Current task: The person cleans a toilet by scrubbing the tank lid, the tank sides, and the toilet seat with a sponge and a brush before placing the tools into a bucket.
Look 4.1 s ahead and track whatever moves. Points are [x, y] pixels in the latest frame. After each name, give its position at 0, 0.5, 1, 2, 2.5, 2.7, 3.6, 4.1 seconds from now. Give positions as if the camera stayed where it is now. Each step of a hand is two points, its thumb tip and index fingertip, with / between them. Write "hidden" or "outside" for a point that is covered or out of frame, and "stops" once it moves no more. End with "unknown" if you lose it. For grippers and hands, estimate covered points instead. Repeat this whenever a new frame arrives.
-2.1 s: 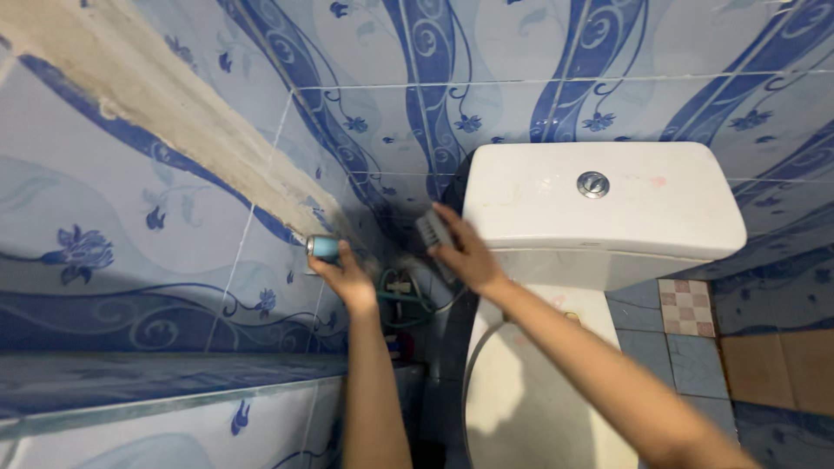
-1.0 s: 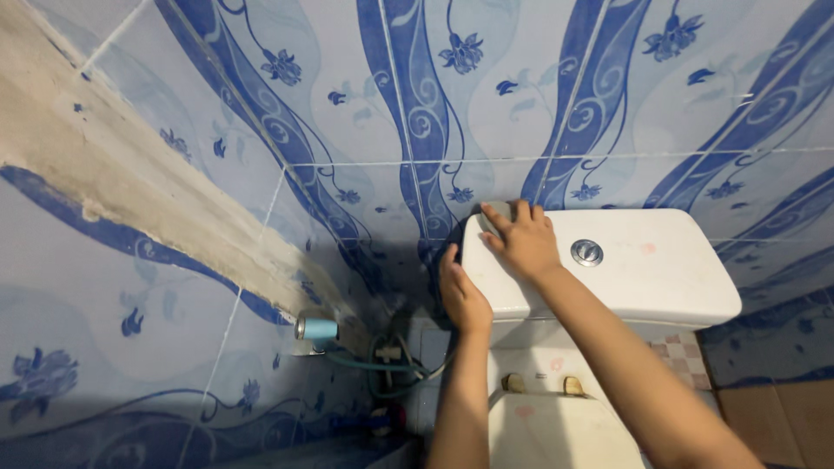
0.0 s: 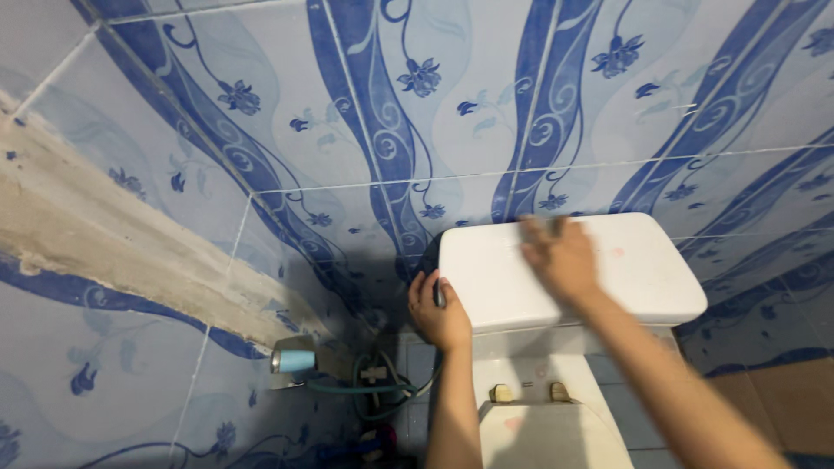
grey scrub brush: [541, 233] [595, 278] [640, 235] [667, 227] [661, 261] [557, 274] [512, 304] [433, 244]
left hand: [442, 282]/[436, 274] [442, 281]/[437, 274] [443, 281]/[432, 272] [442, 281]/[434, 272] [434, 284]/[433, 273] [422, 287]/[428, 273] [397, 302]/[418, 273] [397, 309]/[413, 277]
right hand: [522, 250]/[524, 219] [580, 299]/[578, 266] [616, 246]/[628, 218] [645, 235]/[659, 214] [643, 274]/[660, 245] [541, 296]/[548, 262] [508, 337]/[499, 304] [428, 268]/[417, 241]

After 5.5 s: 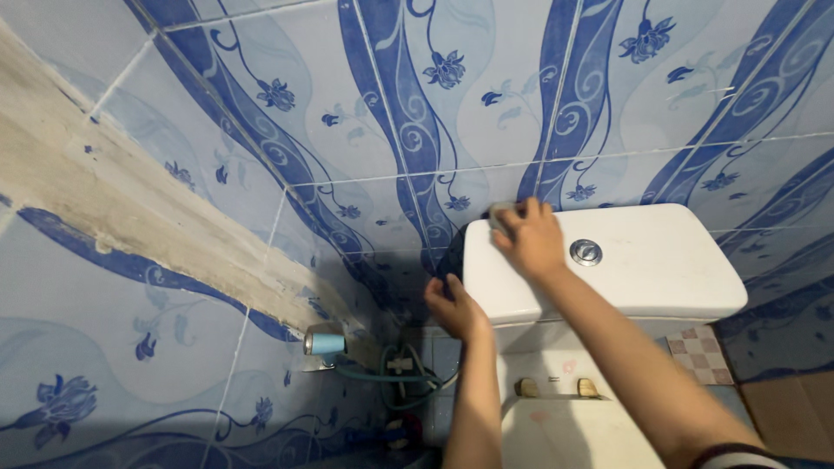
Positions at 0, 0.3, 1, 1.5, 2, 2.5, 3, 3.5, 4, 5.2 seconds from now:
grey scrub brush: [506, 216] [574, 213] [574, 247] [696, 241] [560, 251] [583, 272] [536, 233] [526, 276] [511, 228] [462, 255]
left hand: [452, 276]/[436, 281] [465, 271]/[443, 271] [465, 269]/[450, 269] [465, 270]/[453, 270] [465, 270]/[454, 271] [465, 270]/[454, 271] [461, 272]/[457, 271] [462, 271]/[458, 271] [462, 273]/[453, 271] [447, 293]/[429, 278]
right hand: [495, 236]/[499, 215] [561, 231]/[570, 208] [559, 264]/[564, 239] [667, 257]/[684, 232] [545, 270]/[553, 244] [566, 293]/[575, 266] [526, 256]/[527, 228] [516, 306]/[517, 274] [501, 251]/[501, 224] [462, 282]/[451, 256]

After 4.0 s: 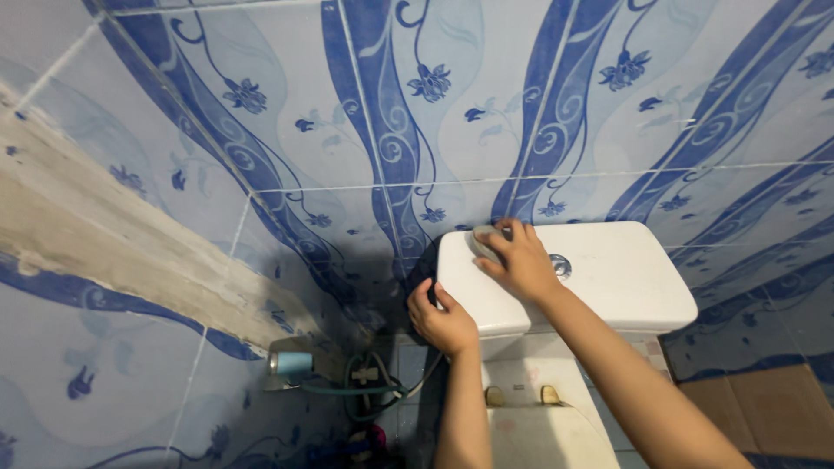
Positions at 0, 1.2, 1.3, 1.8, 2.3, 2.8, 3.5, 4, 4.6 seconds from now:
grey scrub brush: [489, 241] [440, 268] [453, 290] [664, 275] [500, 291] [487, 241] [452, 348] [583, 336] [533, 338]
left hand: [438, 285]/[428, 283] [423, 306]/[404, 290] [422, 299]/[412, 280] [444, 285]/[410, 274] [439, 287]/[414, 275] [404, 357]/[393, 339] [412, 358]/[411, 334] [439, 359]/[433, 332] [431, 383]/[423, 357]
right hand: [478, 264]/[479, 236] [439, 295]/[429, 269] [452, 318]/[441, 293] [653, 292]/[659, 267] [494, 313]/[490, 285] [478, 262]/[477, 237] [470, 363]/[444, 358] [621, 354]/[567, 342] [560, 355]/[519, 342]

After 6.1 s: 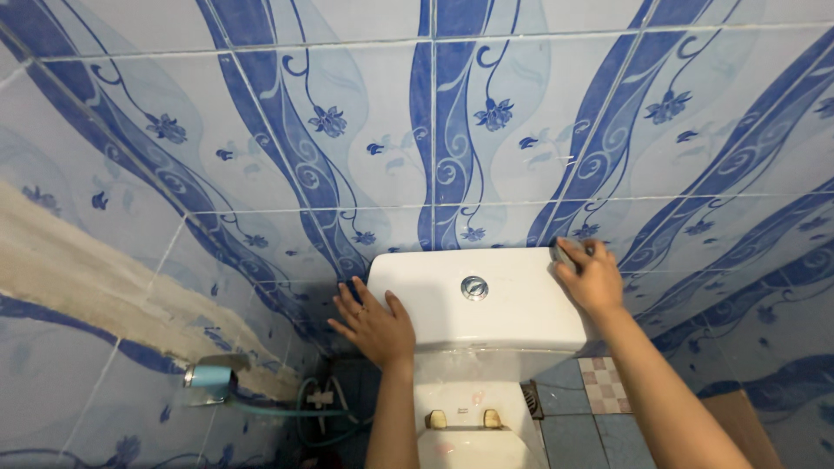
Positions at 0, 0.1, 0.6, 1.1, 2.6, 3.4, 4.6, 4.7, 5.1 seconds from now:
grey scrub brush: [571, 253] [556, 264] [572, 270] [572, 331] [501, 278] [535, 298] [536, 273] [548, 288] [546, 251]
right hand: [557, 265]/[560, 240] [540, 277]/[545, 255] [558, 286]/[566, 261] [560, 349]/[555, 316] [487, 297]/[488, 270] [523, 319]/[520, 288] [526, 293]/[524, 267] [538, 310]/[534, 283] [532, 269]/[534, 244]

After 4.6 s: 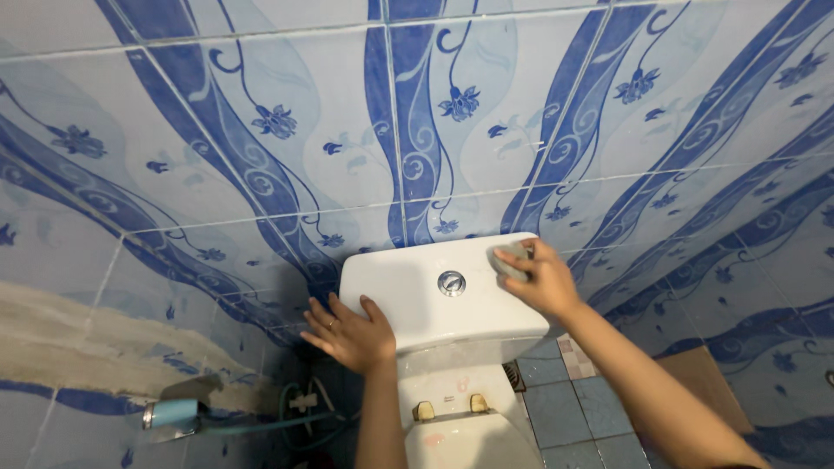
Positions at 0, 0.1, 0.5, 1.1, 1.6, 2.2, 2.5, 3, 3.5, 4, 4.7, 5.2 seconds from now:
grey scrub brush: [512, 261] [525, 275] [520, 237] [547, 294] [474, 301] [547, 310] [547, 273] [566, 268] [507, 305] [423, 277] [425, 278] [541, 258]
right hand: [503, 282]/[499, 256] [516, 298]/[511, 271] [507, 257]/[507, 231] [531, 312]/[537, 285] [456, 321]/[466, 295] [532, 322]/[542, 294] [526, 285]/[537, 262] [545, 283]/[558, 259] [489, 325]/[494, 293] [406, 298]/[408, 269] [409, 295]/[412, 269] [523, 267]/[534, 246]

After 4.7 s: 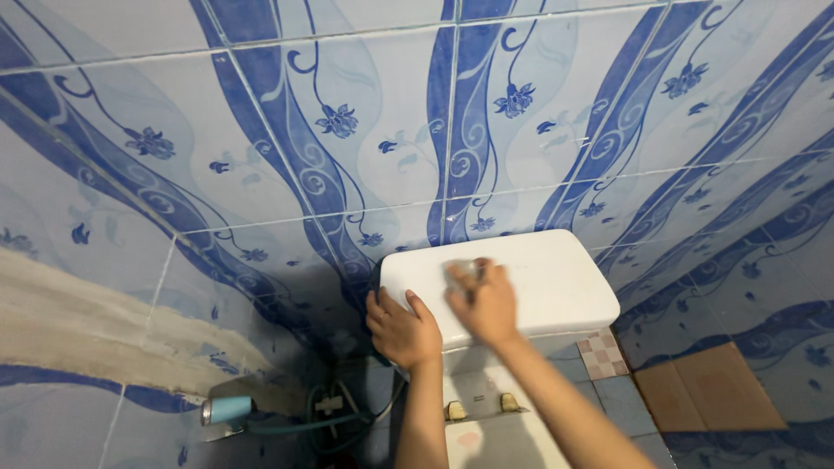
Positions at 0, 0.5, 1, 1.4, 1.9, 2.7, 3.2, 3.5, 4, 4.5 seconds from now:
grey scrub brush: [465, 275] [577, 254] [432, 250] [400, 277] [420, 281] [433, 350] [537, 341] [441, 351] [563, 341] hidden
left hand: [408, 293]/[381, 290] [411, 295]/[381, 293] [404, 306]/[371, 295] [399, 306]/[372, 298] [394, 315]/[373, 297] [392, 354]/[373, 332] [420, 327]/[391, 305] stops
right hand: [450, 293]/[452, 267] [559, 263]/[569, 243] [424, 271]/[419, 246] [394, 300]/[387, 273] [412, 303]/[407, 274] [443, 373]/[418, 366] [559, 354]/[528, 349] [452, 373]/[426, 369] [588, 350]/[549, 351] [435, 394]/[419, 388]

